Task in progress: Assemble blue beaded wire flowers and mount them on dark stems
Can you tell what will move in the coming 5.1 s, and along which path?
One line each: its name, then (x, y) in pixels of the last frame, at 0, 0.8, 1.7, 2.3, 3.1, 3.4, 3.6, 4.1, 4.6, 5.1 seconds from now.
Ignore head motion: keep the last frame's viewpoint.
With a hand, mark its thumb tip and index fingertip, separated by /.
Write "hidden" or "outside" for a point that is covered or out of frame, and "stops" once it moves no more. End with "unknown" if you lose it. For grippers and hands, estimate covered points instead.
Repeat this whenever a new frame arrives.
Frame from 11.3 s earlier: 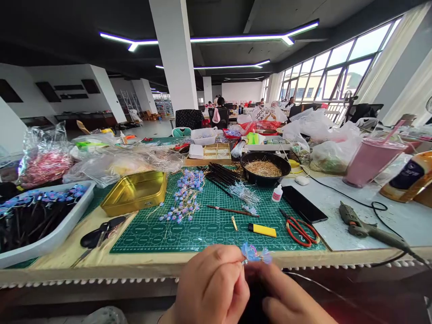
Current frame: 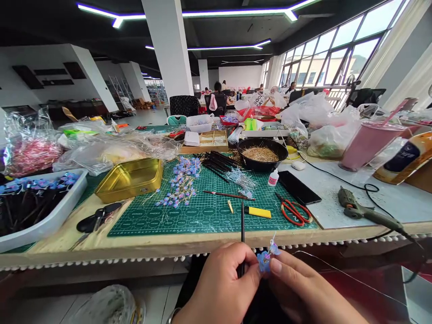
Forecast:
blue beaded wire flower sprig: (267, 257) (280, 198) (332, 204) (274, 313) (273, 314) (280, 319) outside stops
dark stem stick: (242, 238) (276, 253) (254, 268) (256, 271) (259, 271) (262, 275) (263, 276) (265, 278) stops
left hand: (260, 264)/(260, 274) (286, 304)/(293, 320) (263, 274)/(259, 274) (265, 264)/(262, 261) (270, 269)/(264, 267) (271, 269)/(262, 269) (273, 275)/(262, 273) (274, 275)/(263, 276) (275, 274)/(265, 275) (278, 274)/(266, 274)
right hand: (268, 256)/(261, 270) (271, 203)/(280, 216) (314, 203)/(319, 216) (270, 323)/outside outside outside (276, 315)/outside outside outside outside

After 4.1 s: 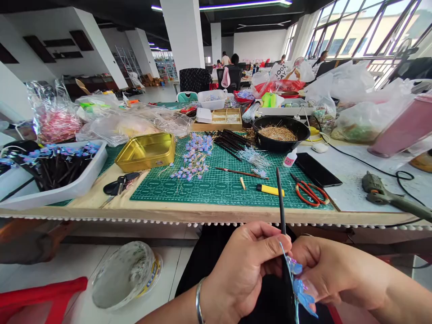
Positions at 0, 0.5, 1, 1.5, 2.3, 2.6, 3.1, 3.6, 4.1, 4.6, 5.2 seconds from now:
blue beaded wire flower sprig: (299, 284) (297, 281) (297, 282) (298, 283) (292, 276) (292, 274) (287, 263) (289, 260) (293, 266) (303, 286) (302, 295)
dark stem stick: (284, 243) (285, 241) (285, 242) (286, 241) (284, 241) (281, 237) (275, 231) (274, 227) (274, 228) (275, 241) (273, 237)
left hand: (297, 240)/(282, 241) (298, 240)/(283, 241) (302, 240)/(284, 241) (299, 241)/(286, 243) (289, 238)/(284, 241) (286, 233)/(285, 238) (281, 226)/(279, 231) (278, 223)/(278, 228) (281, 227)/(280, 232) (275, 267)/(287, 258) (294, 286)/(301, 284)
right hand: (301, 297)/(315, 308) (298, 291)/(313, 303) (294, 291)/(312, 304) (298, 291)/(306, 308) (288, 277)/(301, 297) (287, 263)/(301, 282) (302, 284)/(296, 280) (290, 280)/(287, 287) (289, 281)/(296, 289) (310, 315)/(317, 309) outside/(318, 323)

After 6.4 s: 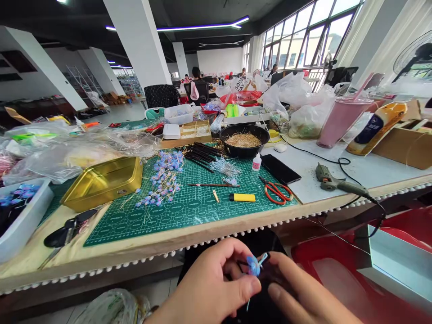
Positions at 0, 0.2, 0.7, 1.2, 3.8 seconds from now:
blue beaded wire flower sprig: (254, 265) (259, 279) (262, 288) (259, 278) hidden
dark stem stick: (243, 268) (242, 285) hidden hidden hidden
left hand: (259, 283)/(255, 268) (257, 298)/(258, 278) (257, 297)/(261, 282) (258, 283)/(265, 271) unknown

